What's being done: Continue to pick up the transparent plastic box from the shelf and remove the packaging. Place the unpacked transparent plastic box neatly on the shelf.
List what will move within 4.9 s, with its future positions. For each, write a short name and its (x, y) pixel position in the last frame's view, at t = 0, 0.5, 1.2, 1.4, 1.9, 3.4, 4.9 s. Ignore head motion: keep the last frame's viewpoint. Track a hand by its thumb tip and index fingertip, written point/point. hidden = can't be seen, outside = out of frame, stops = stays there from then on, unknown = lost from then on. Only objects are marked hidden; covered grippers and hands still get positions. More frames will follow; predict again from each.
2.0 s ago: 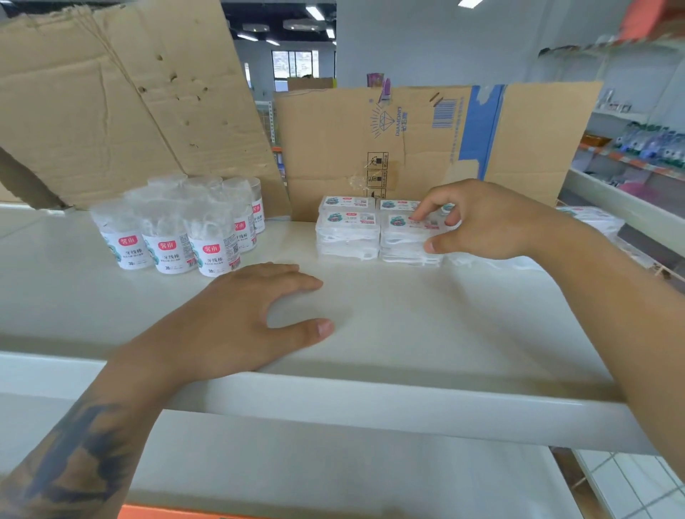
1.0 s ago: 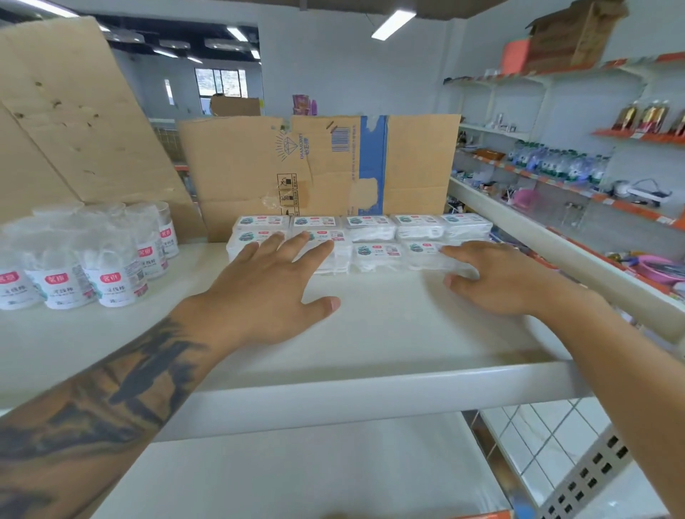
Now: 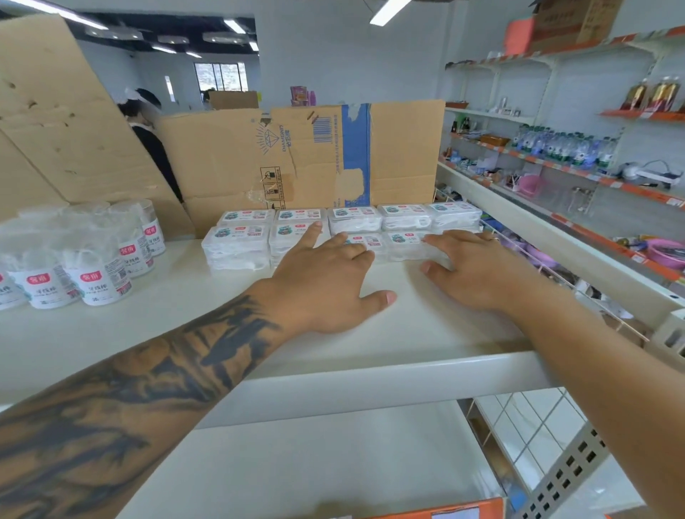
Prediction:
left hand: (394, 290)/(372, 248) (390, 297)/(376, 245) outside outside unknown
right hand: (423, 263)/(426, 236) (416, 262)/(425, 230) outside outside outside outside unknown

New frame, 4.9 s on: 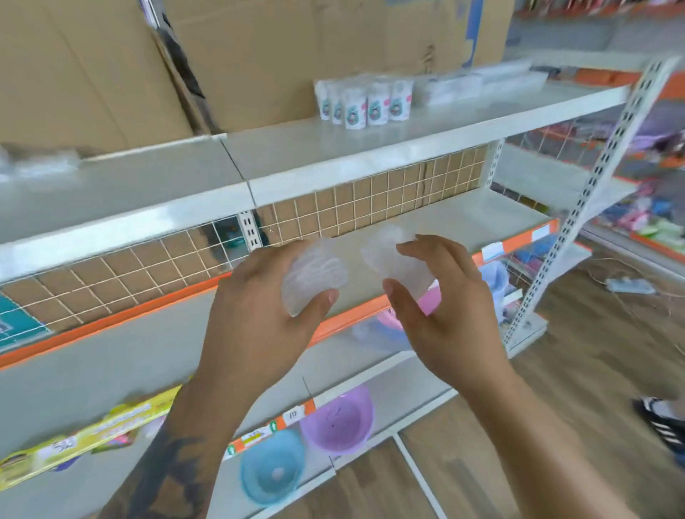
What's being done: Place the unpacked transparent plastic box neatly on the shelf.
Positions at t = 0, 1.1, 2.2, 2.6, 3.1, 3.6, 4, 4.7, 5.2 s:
transparent plastic floss-pick box: (396, 260) (531, 86) (506, 40) (482, 40) (487, 35) (501, 57) (496, 52) (481, 80) (496, 66)
transparent plastic floss-pick box: (314, 276) (491, 73) (495, 96) stops
left hand: (331, 293)/(312, 246) (503, 78)/(478, 53) (510, 52)/(508, 26) (501, 32)/(485, 35) (499, 48)/(486, 55) (503, 64)/(499, 32) (509, 62)/(494, 43) (474, 81)/(452, 70) (520, 57)/(497, 55)
right hand: (393, 283)/(399, 250) (539, 92)/(543, 71) (526, 35)/(521, 29) (506, 25)/(496, 30) (509, 23)/(508, 15) (523, 32)/(517, 33) (514, 57)/(503, 36) (492, 83)/(480, 71) (501, 66)/(497, 55)

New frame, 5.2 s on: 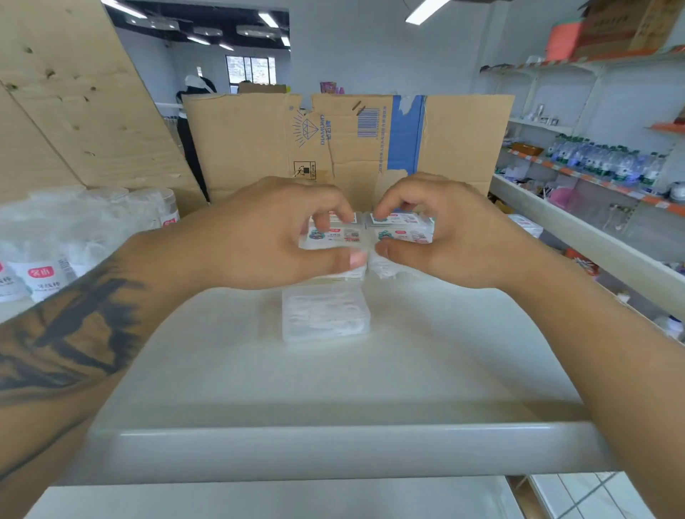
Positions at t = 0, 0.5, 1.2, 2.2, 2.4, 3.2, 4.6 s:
transparent plastic floss-pick box: (325, 312) (330, 305) (358, 196) (498, 261) (483, 254) (455, 245) hidden
left hand: (370, 256)/(360, 226) (331, 339)/(352, 271) (356, 237)/(346, 219) (449, 383)/(437, 309) (448, 401)/(438, 332) (453, 402)/(431, 335) unknown
right hand: (376, 247)/(374, 223) (349, 329)/(349, 289) (384, 195)/(378, 176) (501, 290)/(493, 226) (490, 280)/(480, 233) (472, 268)/(458, 222) outside

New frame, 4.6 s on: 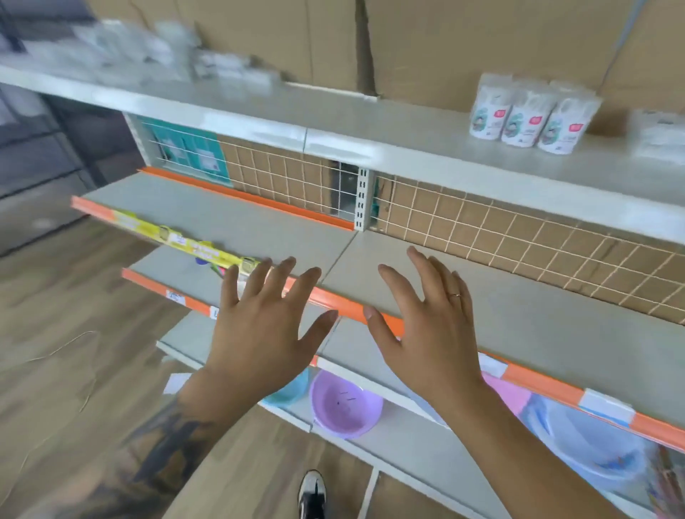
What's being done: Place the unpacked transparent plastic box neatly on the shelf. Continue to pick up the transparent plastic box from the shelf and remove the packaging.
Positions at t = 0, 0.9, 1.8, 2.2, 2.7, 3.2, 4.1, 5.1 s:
transparent plastic floss-pick box: hidden hidden (256, 75) (257, 77) (267, 74) (322, 199) (681, 242) outside
transparent plastic floss-pick box: hidden (192, 34) (240, 62) (237, 62) (223, 66) (264, 163) (573, 191) outside
left hand: (329, 312)/(309, 278) (186, 77)/(182, 64) (237, 58)/(247, 55) (237, 69)/(240, 54) (226, 83)/(228, 60) (266, 187)/(277, 156) (589, 212)/(589, 177) outside
right hand: (377, 305)/(390, 271) (202, 64)/(220, 37) (249, 79)/(264, 72) (248, 81)/(264, 71) (253, 85)/(270, 64) (304, 208)/(333, 180) (644, 247)/outside outside

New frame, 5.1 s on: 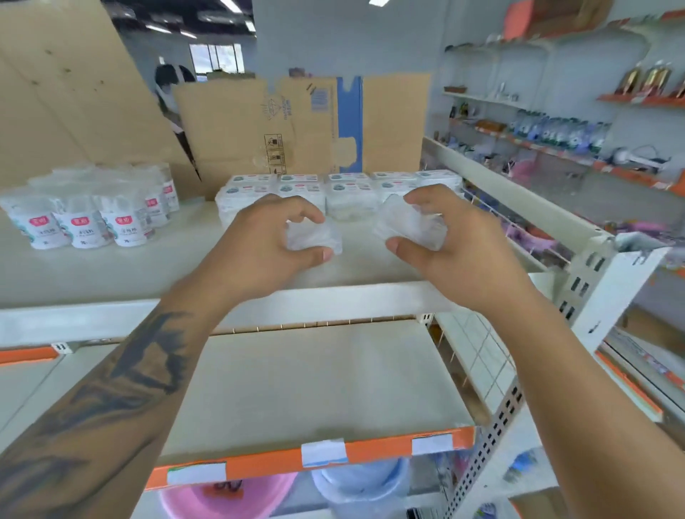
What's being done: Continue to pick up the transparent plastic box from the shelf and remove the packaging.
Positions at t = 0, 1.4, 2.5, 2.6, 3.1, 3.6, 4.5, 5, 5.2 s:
transparent plastic floss-pick box: (410, 225) (455, 135) (454, 197) (445, 189) (449, 179) (449, 186) stops
transparent plastic floss-pick box: (314, 237) (351, 253) (351, 253) (351, 253) (351, 253) (351, 253) (352, 252) (399, 235) (404, 219)
left hand: (332, 254)/(324, 225) (416, 155)/(413, 149) (442, 220)/(442, 175) (438, 208)/(433, 166) (449, 188)/(436, 165) (447, 195)/(435, 171) (364, 264)/(355, 233) (399, 236)/(392, 225) (397, 200)/(387, 215)
right hand: (390, 240)/(407, 201) (474, 133)/(467, 129) (456, 215)/(450, 165) (454, 216)/(460, 159) (445, 237)/(442, 263) (442, 243)/(442, 262) (454, 246)/(438, 260) (419, 256)/(422, 218) (426, 236)/(428, 215)

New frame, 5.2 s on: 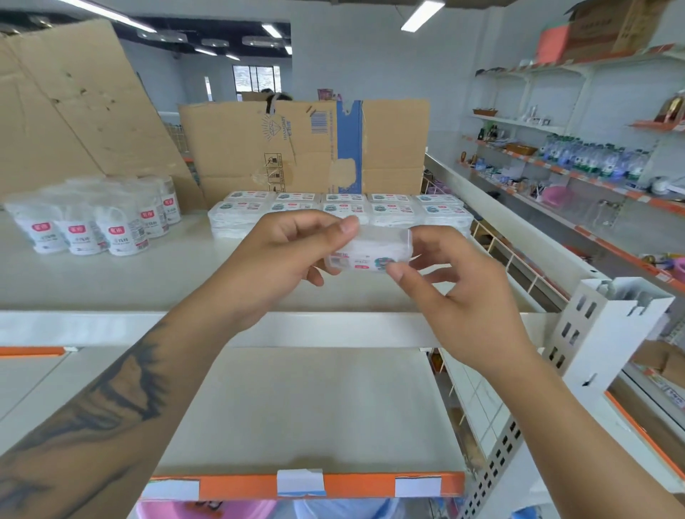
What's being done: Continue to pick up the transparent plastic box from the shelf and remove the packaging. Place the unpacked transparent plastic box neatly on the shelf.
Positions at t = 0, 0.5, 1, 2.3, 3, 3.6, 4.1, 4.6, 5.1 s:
transparent plastic floss-pick box: (369, 248) (369, 214) (317, 278) (202, 242) (204, 243) outside hidden hidden hidden
left hand: (355, 229)/(355, 242) (330, 234)/(335, 236) (306, 321)/(299, 233) (133, 319)/(133, 299) (133, 319)/(133, 299) outside outside outside outside
right hand: (394, 267)/(399, 244) (380, 241)/(406, 212) (342, 251)/(350, 253) (227, 256)/(226, 237) (233, 252)/(237, 234) outside outside outside outside

